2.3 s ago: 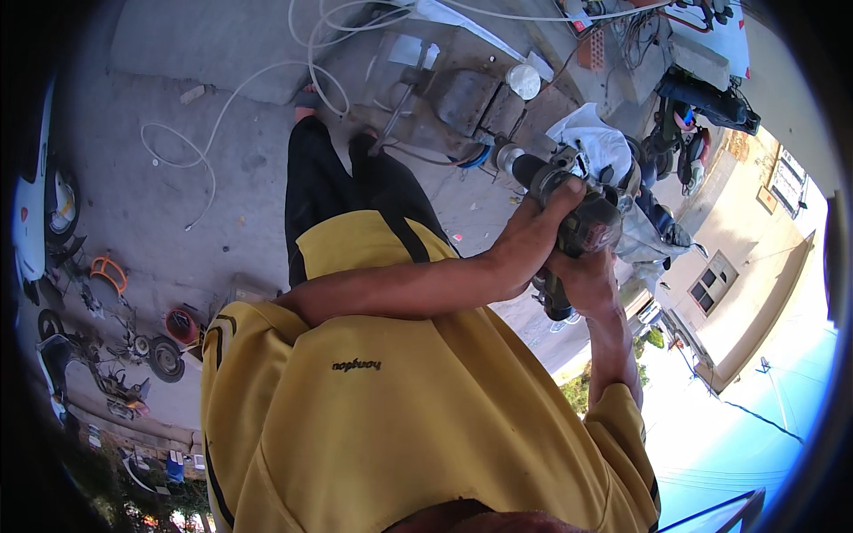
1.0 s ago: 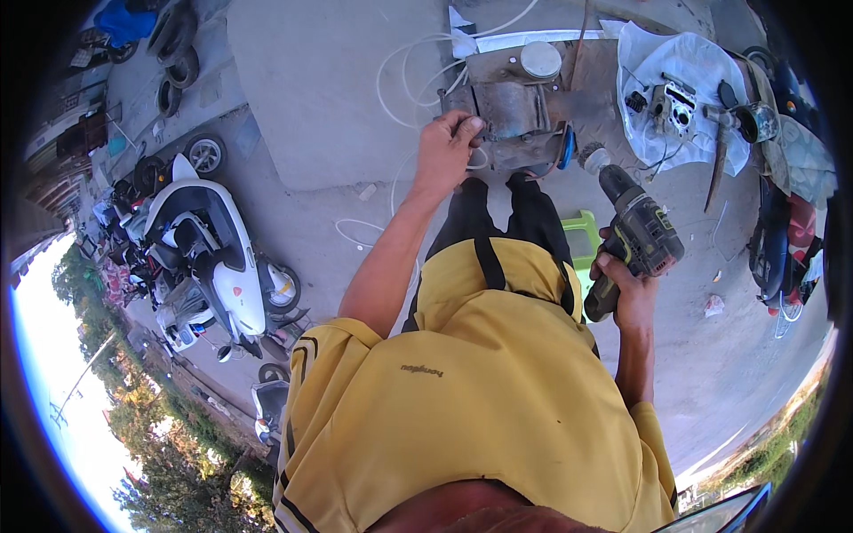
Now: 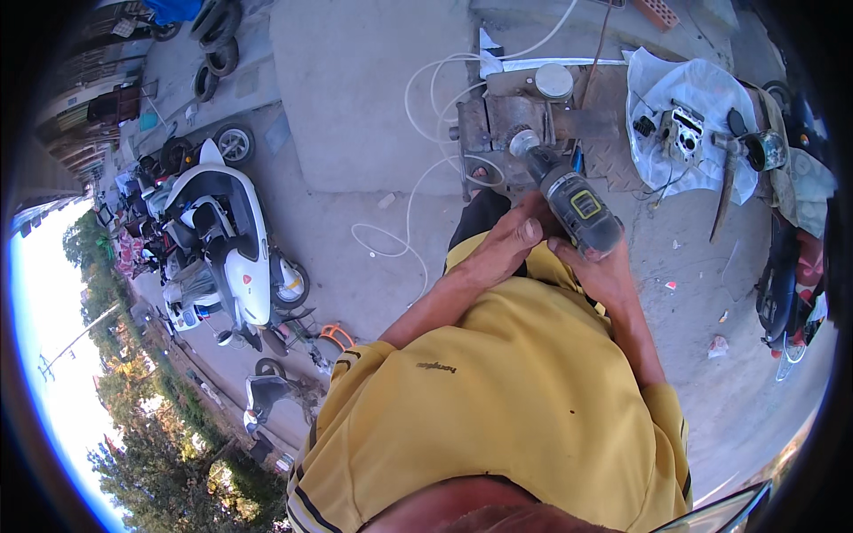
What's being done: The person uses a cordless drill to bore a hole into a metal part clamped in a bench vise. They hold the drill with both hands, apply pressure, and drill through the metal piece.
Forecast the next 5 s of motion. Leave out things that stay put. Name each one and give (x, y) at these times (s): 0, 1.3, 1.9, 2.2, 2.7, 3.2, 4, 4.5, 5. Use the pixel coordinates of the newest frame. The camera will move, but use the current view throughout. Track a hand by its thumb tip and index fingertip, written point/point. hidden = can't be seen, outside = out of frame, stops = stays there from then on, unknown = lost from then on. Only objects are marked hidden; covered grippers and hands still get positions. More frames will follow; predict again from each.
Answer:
black and green cordless drill: (573, 200) (487, 207) (484, 204) (485, 204) (535, 214) (542, 196) (513, 203) (487, 196) (480, 198)
left hand: (530, 222)/(567, 194) (485, 175)/(514, 196) (481, 174)/(508, 194) (487, 175)/(512, 193) (516, 188)/(537, 188) (536, 171)/(550, 194) (502, 172)/(529, 202) (476, 166)/(511, 197) (470, 164)/(506, 197)
right hand: (556, 244)/(560, 228) (482, 238)/(509, 200) (478, 231)/(507, 194) (479, 235)/(507, 200) (511, 246)/(521, 222) (516, 230)/(531, 210) (499, 234)/(509, 214) (480, 233)/(497, 213) (475, 235)/(491, 217)

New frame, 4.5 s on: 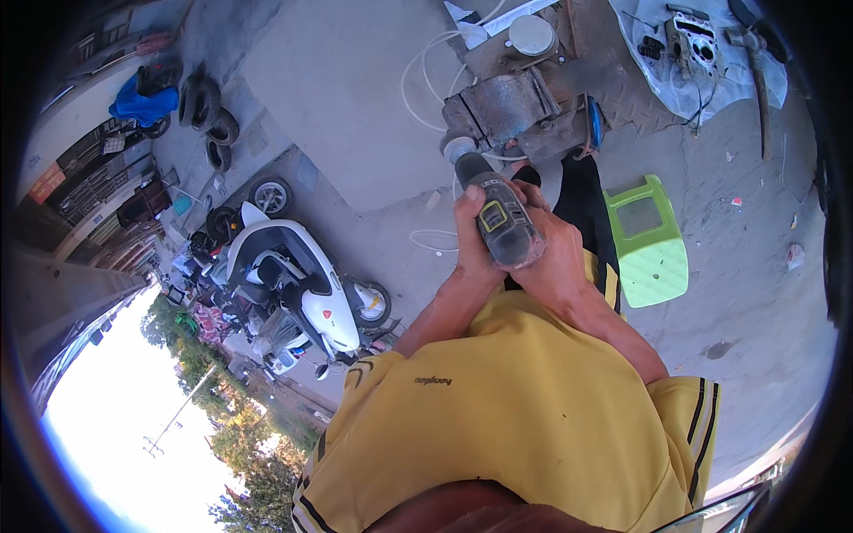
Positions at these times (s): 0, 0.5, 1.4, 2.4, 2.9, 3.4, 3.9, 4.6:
black and green cordless drill: (496, 212) (489, 217) (483, 227) (492, 219) (521, 221) (564, 196) (552, 170) (538, 154)
left hand: (465, 193)/(520, 207) (459, 193)/(515, 208) (452, 204)/(511, 217) (462, 192)/(517, 208) (493, 194)/(548, 217) (516, 165)/(574, 180) (498, 146)/(565, 151) (478, 134)/(543, 134)
right hand: (505, 249)/(516, 221) (500, 252)/(512, 226) (498, 260)/(509, 231) (503, 252)/(516, 220) (527, 258)/(534, 222) (579, 250)/(575, 224) (571, 226)/(569, 192) (564, 213)/(563, 167)

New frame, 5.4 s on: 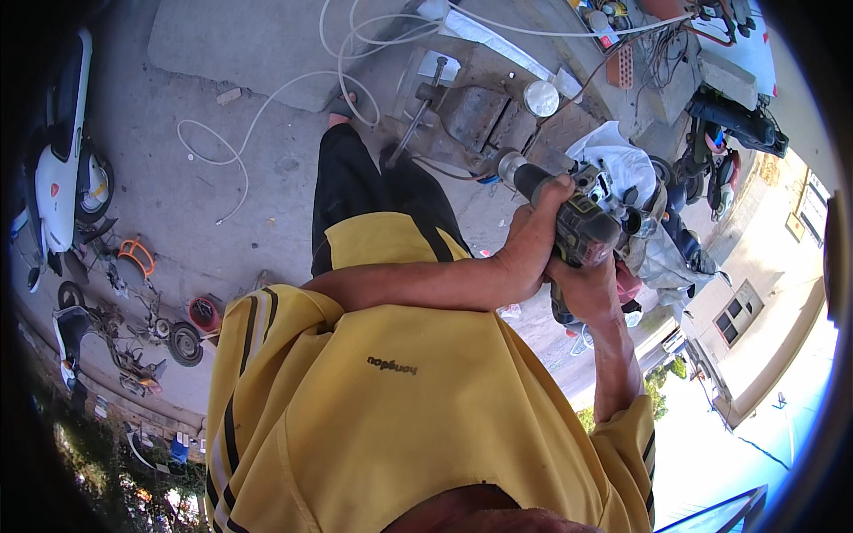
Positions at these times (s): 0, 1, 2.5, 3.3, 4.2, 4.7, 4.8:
left hand: (562, 177)/(580, 208) (562, 169)/(584, 204) (560, 172)/(583, 207) (576, 188)/(591, 223) (558, 178)/(577, 208) (565, 194)/(574, 222) (561, 191)/(571, 220)
right hand: (548, 259)/(560, 224) (558, 256)/(560, 220) (554, 259)/(564, 217) (552, 268)/(563, 232) (546, 258)/(557, 222) (540, 267)/(544, 240) (540, 266)/(544, 237)

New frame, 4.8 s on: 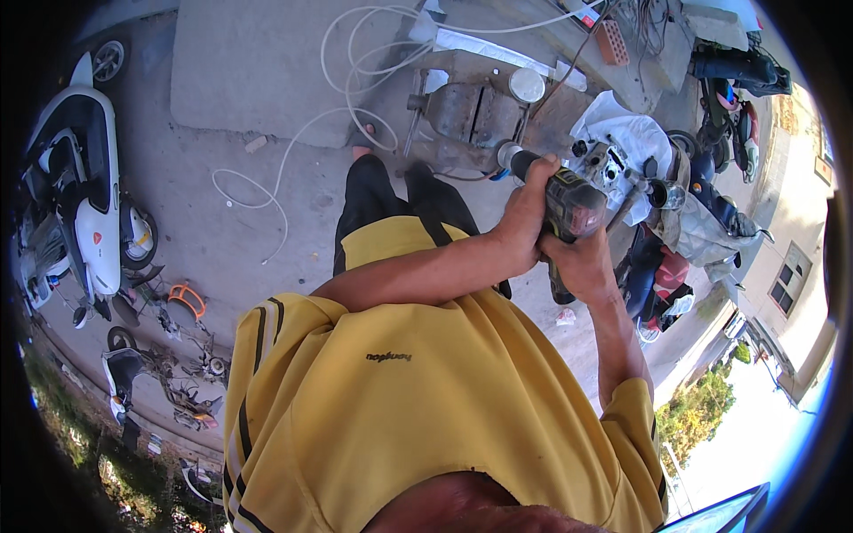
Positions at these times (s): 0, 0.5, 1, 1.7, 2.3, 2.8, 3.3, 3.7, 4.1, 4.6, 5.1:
black and green cordless drill: (560, 196) (557, 182) (563, 179) (569, 174) (569, 171) (568, 168) (571, 169) (572, 168) stops
left hand: (548, 158)/(570, 187) (534, 141)/(565, 172) (538, 138)/(573, 170) (543, 134)/(579, 163) (543, 132)/(580, 162) (539, 130)/(578, 159) (545, 131)/(583, 163) (545, 128)/(582, 161) (547, 128)/(583, 161) (545, 126)/(585, 156) (544, 122)/(583, 152)
right hand: (548, 239)/(548, 210) (545, 226)/(550, 192) (552, 228)/(553, 196) (558, 219)/(559, 181) (559, 222)/(565, 182) (558, 219)/(563, 181) (562, 220)/(561, 187) (563, 218)/(563, 185) (563, 217)/(562, 183) (565, 216)/(563, 181) (565, 213)/(562, 172)

